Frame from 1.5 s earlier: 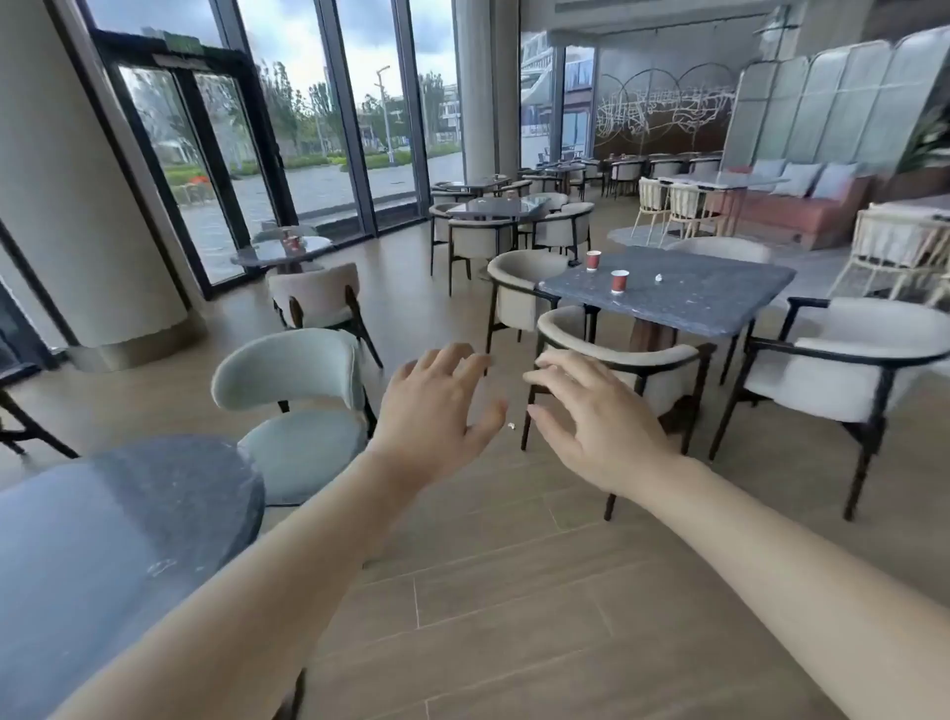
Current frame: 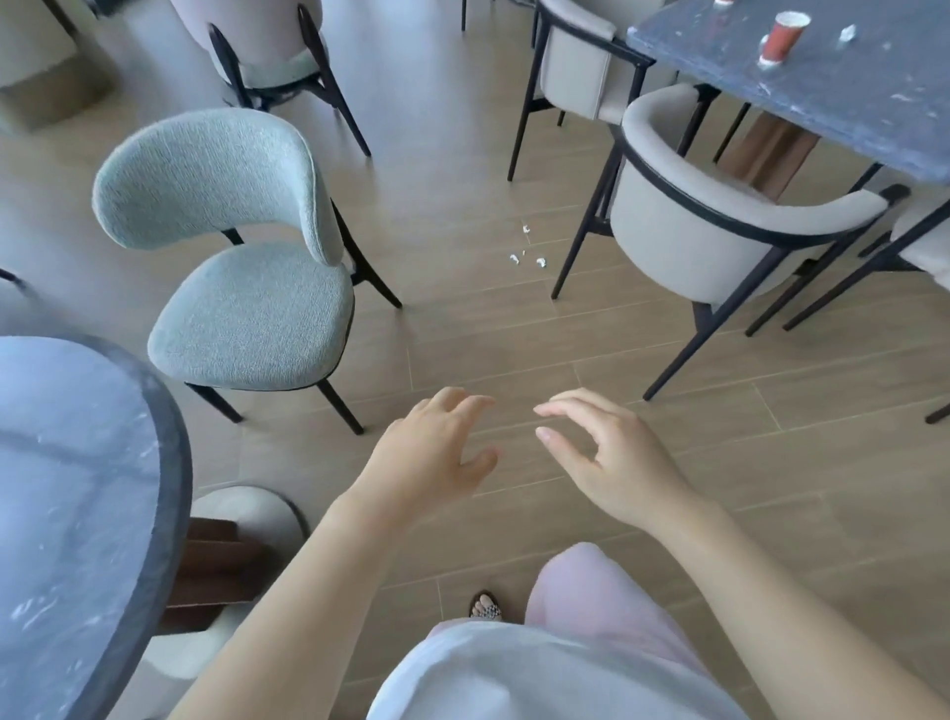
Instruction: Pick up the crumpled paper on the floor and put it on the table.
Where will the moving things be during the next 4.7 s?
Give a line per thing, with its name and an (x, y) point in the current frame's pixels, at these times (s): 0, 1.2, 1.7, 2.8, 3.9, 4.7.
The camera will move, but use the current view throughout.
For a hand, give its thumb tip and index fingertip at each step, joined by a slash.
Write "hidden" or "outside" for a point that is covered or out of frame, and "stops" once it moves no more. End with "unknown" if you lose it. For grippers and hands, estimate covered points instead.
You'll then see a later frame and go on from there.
left hand: (498, 444)/(495, 392) (532, 84)/(532, 77) (501, 37)/(508, 36) (542, 59)/(548, 62) (526, 235)/(530, 235) (519, 257)/(525, 252)
right hand: (542, 430)/(536, 417) (548, 80)/(545, 85) (522, 31)/(521, 42) (556, 62)/(556, 68) (540, 241)/(541, 242) (537, 262)/(536, 258)

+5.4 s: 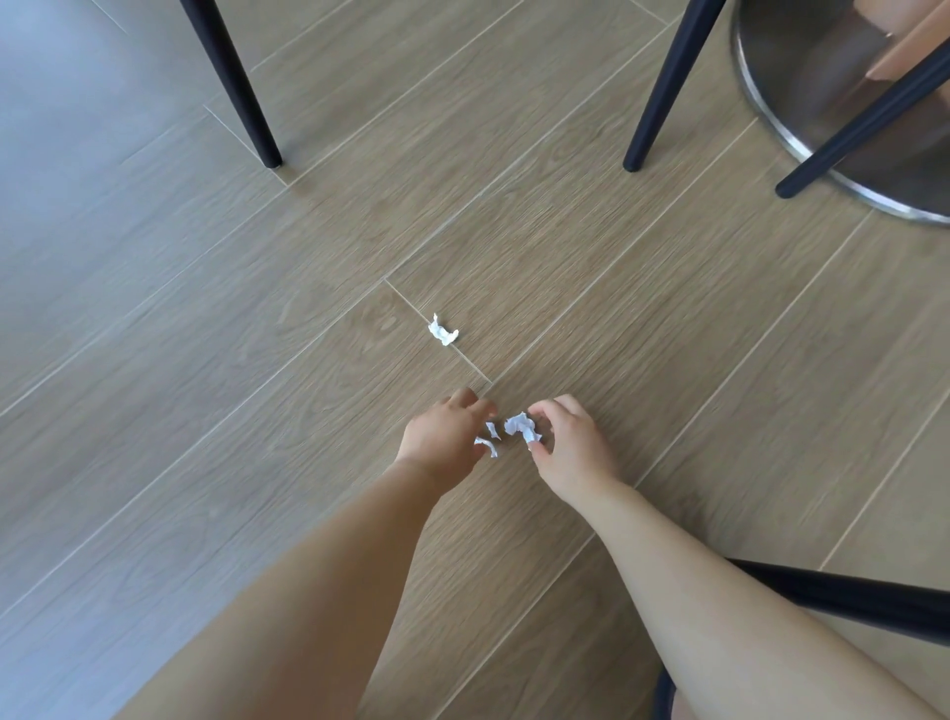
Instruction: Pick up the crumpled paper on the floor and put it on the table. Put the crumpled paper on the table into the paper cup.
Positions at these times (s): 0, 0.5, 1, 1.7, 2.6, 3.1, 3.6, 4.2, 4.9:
crumpled white paper scrap: (522, 428) (524, 430) (517, 388) (511, 368) hidden hidden hidden hidden hidden
twisted white paper scrap: (485, 445) (492, 448) (465, 352) (457, 358) hidden hidden hidden hidden hidden
left hand: (485, 439)/(495, 408) (481, 435)/(488, 429) (464, 343)/(462, 342) (450, 350)/(456, 329) unknown
right hand: (532, 439)/(528, 417) (525, 445)/(521, 414) (520, 387)/(520, 383) (509, 366)/(511, 361) unknown

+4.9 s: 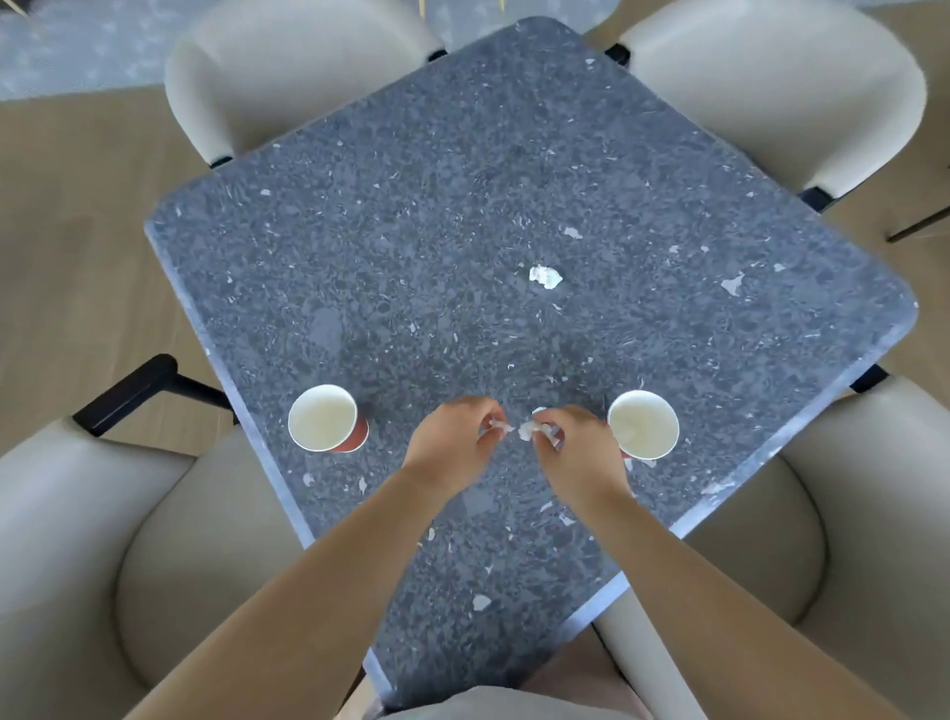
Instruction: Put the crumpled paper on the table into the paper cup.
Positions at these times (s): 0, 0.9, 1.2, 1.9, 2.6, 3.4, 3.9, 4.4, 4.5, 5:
red paper cup: (328, 420) (328, 420) (328, 420) (328, 420) (328, 420) (336, 404) (473, 368) (549, 399) stops
crumpled white paper scrap: (537, 430) (524, 409) (563, 323) (531, 295) (477, 383) (482, 436) (574, 424) (639, 410) (639, 412) hidden
twisted white paper scrap: (499, 426) (503, 419) (515, 407) (481, 360) (416, 390) (428, 429) stops
small white paper wad: (539, 413) (513, 395) (507, 381) hidden hidden hidden hidden hidden hidden hidden
crumpled white paper ball: (546, 276) (546, 276) (546, 276) (538, 287) (487, 381) (491, 437) (587, 428) (651, 415) (650, 416) hidden
left hand: (497, 424)/(501, 421) (501, 409)/(514, 372) (513, 389)/(521, 382) (485, 335)/(485, 338) (416, 382)/(420, 382) (352, 427)/(373, 409) (472, 399)/(492, 399) (543, 427)/(563, 432) (544, 434)/(558, 432) (496, 434)/(505, 426)
right hand: (540, 432)/(533, 421) (531, 407)/(526, 397) (571, 320)/(566, 312) (537, 293)/(529, 270) (476, 382)/(461, 377) (478, 440)/(462, 430) (570, 425)/(558, 411) (633, 411)/(627, 393) (631, 414)/(627, 395) (616, 442)/(606, 426)

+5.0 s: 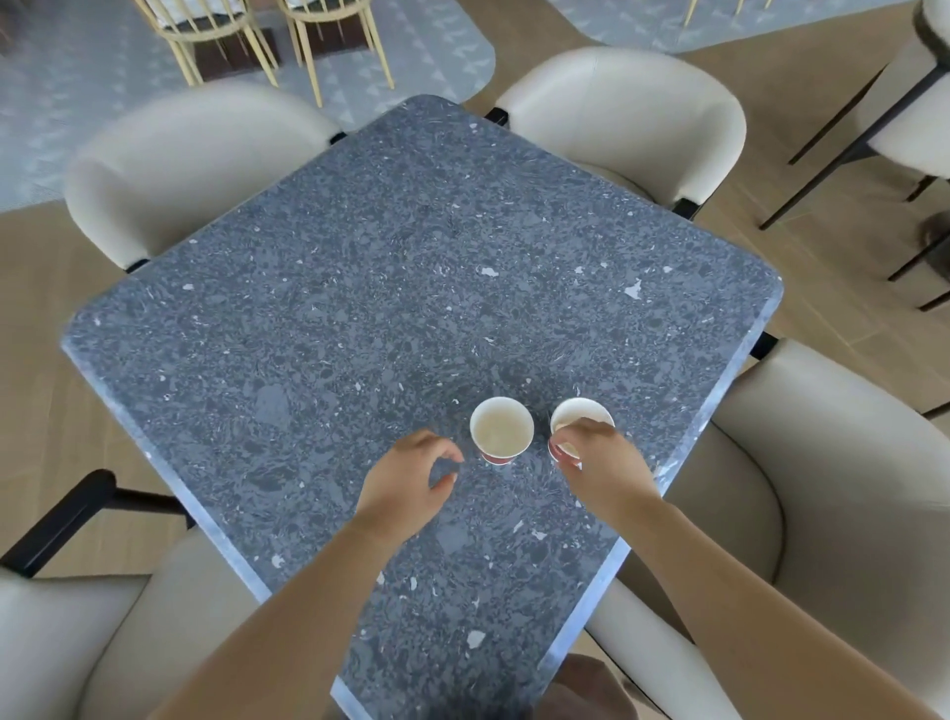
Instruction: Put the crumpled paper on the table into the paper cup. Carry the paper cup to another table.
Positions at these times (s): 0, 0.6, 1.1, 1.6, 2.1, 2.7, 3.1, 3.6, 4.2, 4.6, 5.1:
red paper cup: (502, 430) (502, 430) (502, 430) (502, 430) (502, 430) (502, 430) (502, 430) (500, 434) (538, 431) (595, 502) outside
red paper cup: (580, 428) (580, 428) (580, 428) (580, 428) (580, 428) (580, 428) (580, 428) (560, 437) (599, 434) (676, 528) outside
twisted white paper scrap: (390, 483) (390, 483) (390, 483) (415, 504) (415, 504) (443, 445) hidden hidden hidden hidden hidden
left hand: (453, 470)/(459, 460) (408, 488)/(412, 463) (387, 519)/(374, 460) (384, 490)/(401, 486) (397, 509)/(403, 489) (432, 447)/(438, 441) (489, 443)/(498, 412) (507, 463)/(519, 446) (542, 443)/(560, 426) (599, 527)/(625, 503) outside
right hand: (562, 451)/(551, 439) (498, 448)/(488, 436) (416, 502)/(407, 478) (438, 495)/(430, 466) (424, 497)/(423, 489) (450, 449)/(450, 443) (524, 437)/(520, 413) (543, 458)/(539, 440) (585, 441)/(597, 454) (682, 556)/(677, 540) outside

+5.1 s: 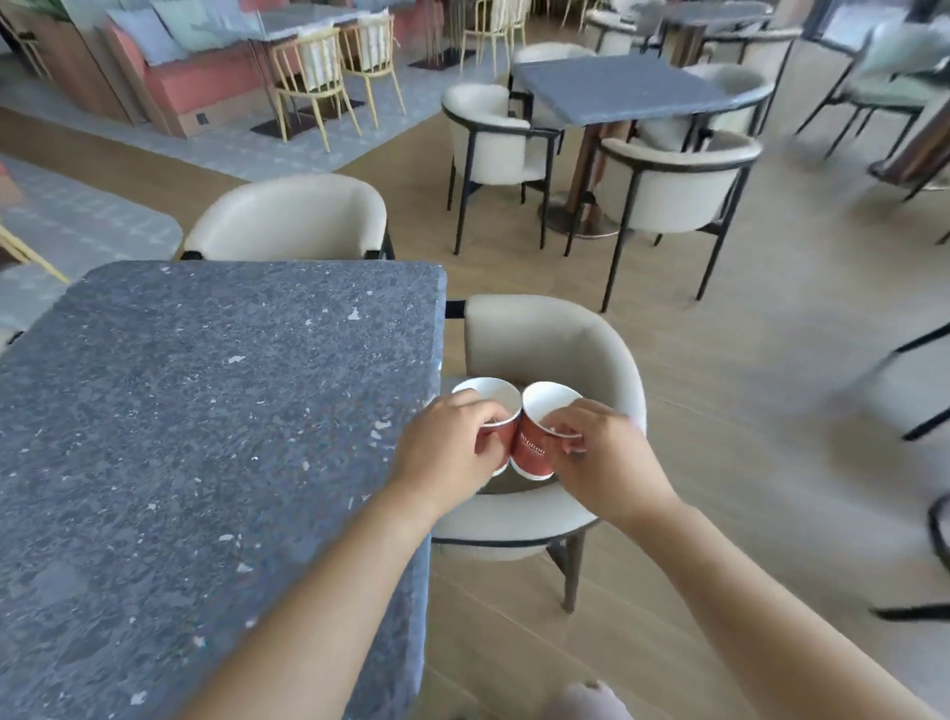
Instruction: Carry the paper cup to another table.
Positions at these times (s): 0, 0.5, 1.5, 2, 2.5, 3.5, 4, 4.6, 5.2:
red paper cup: (490, 420) (782, 501) hidden hidden hidden hidden hidden hidden hidden
red paper cup: (545, 429) (848, 535) hidden hidden hidden hidden hidden hidden hidden
left hand: (496, 433)/(511, 424) (798, 517)/(811, 515) unknown
right hand: (547, 435)/(543, 433) (863, 549)/(857, 545) unknown

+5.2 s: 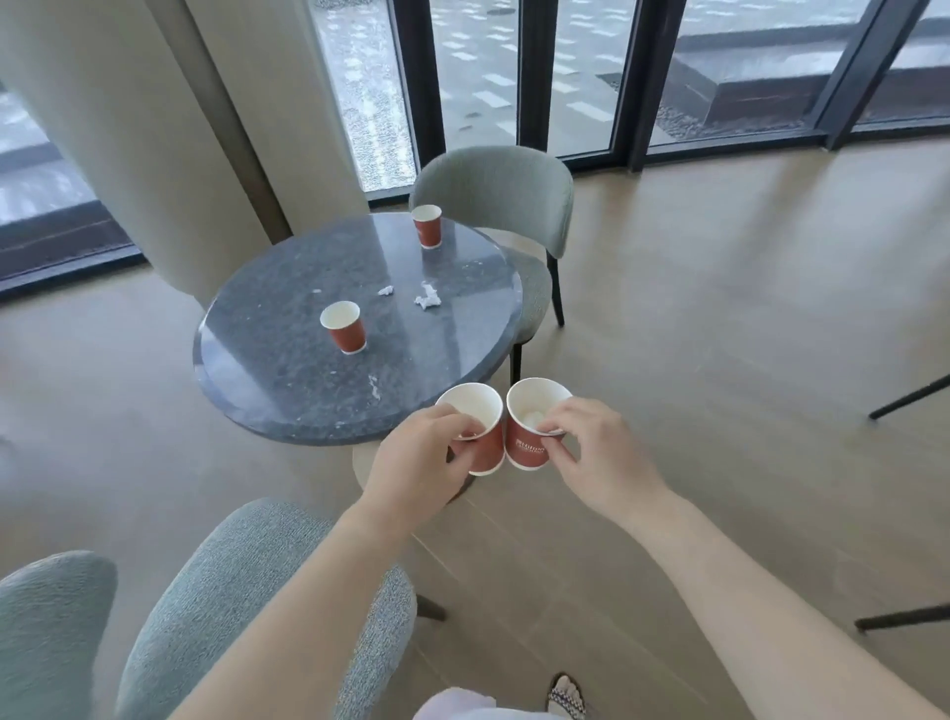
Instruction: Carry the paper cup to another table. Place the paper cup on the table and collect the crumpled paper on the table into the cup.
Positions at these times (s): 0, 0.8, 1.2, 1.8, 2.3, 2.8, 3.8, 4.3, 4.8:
red paper cup: (472, 426) (406, 313) (332, 269) (344, 310) (360, 310) stops
red paper cup: (534, 423) (445, 293) (374, 249) (368, 256) (389, 285) (392, 276) stops
small white paper wad: (386, 291) (386, 291) (386, 291) (386, 291) (386, 291) (386, 291) (386, 292) (352, 269) (340, 293)
large crumpled white paper: (429, 297) (429, 297) (429, 297) (429, 297) (429, 297) (429, 297) (426, 295) (381, 254) (351, 284)
left hand: (473, 446)/(483, 434) (410, 316)/(418, 308) (335, 272)/(341, 265) (340, 306)/(347, 306) (367, 304)/(366, 301) (365, 270)/(365, 268) (383, 293)/(391, 291) (355, 270)/(359, 266) (345, 301)/(343, 287)
right hand: (551, 440)/(538, 436) (460, 302)/(445, 301) (391, 260)/(375, 257) (381, 263)/(370, 263) (407, 291)/(399, 299) (400, 275)/(395, 274) (428, 288)/(419, 293) (386, 254)/(380, 252) (353, 287)/(347, 281)

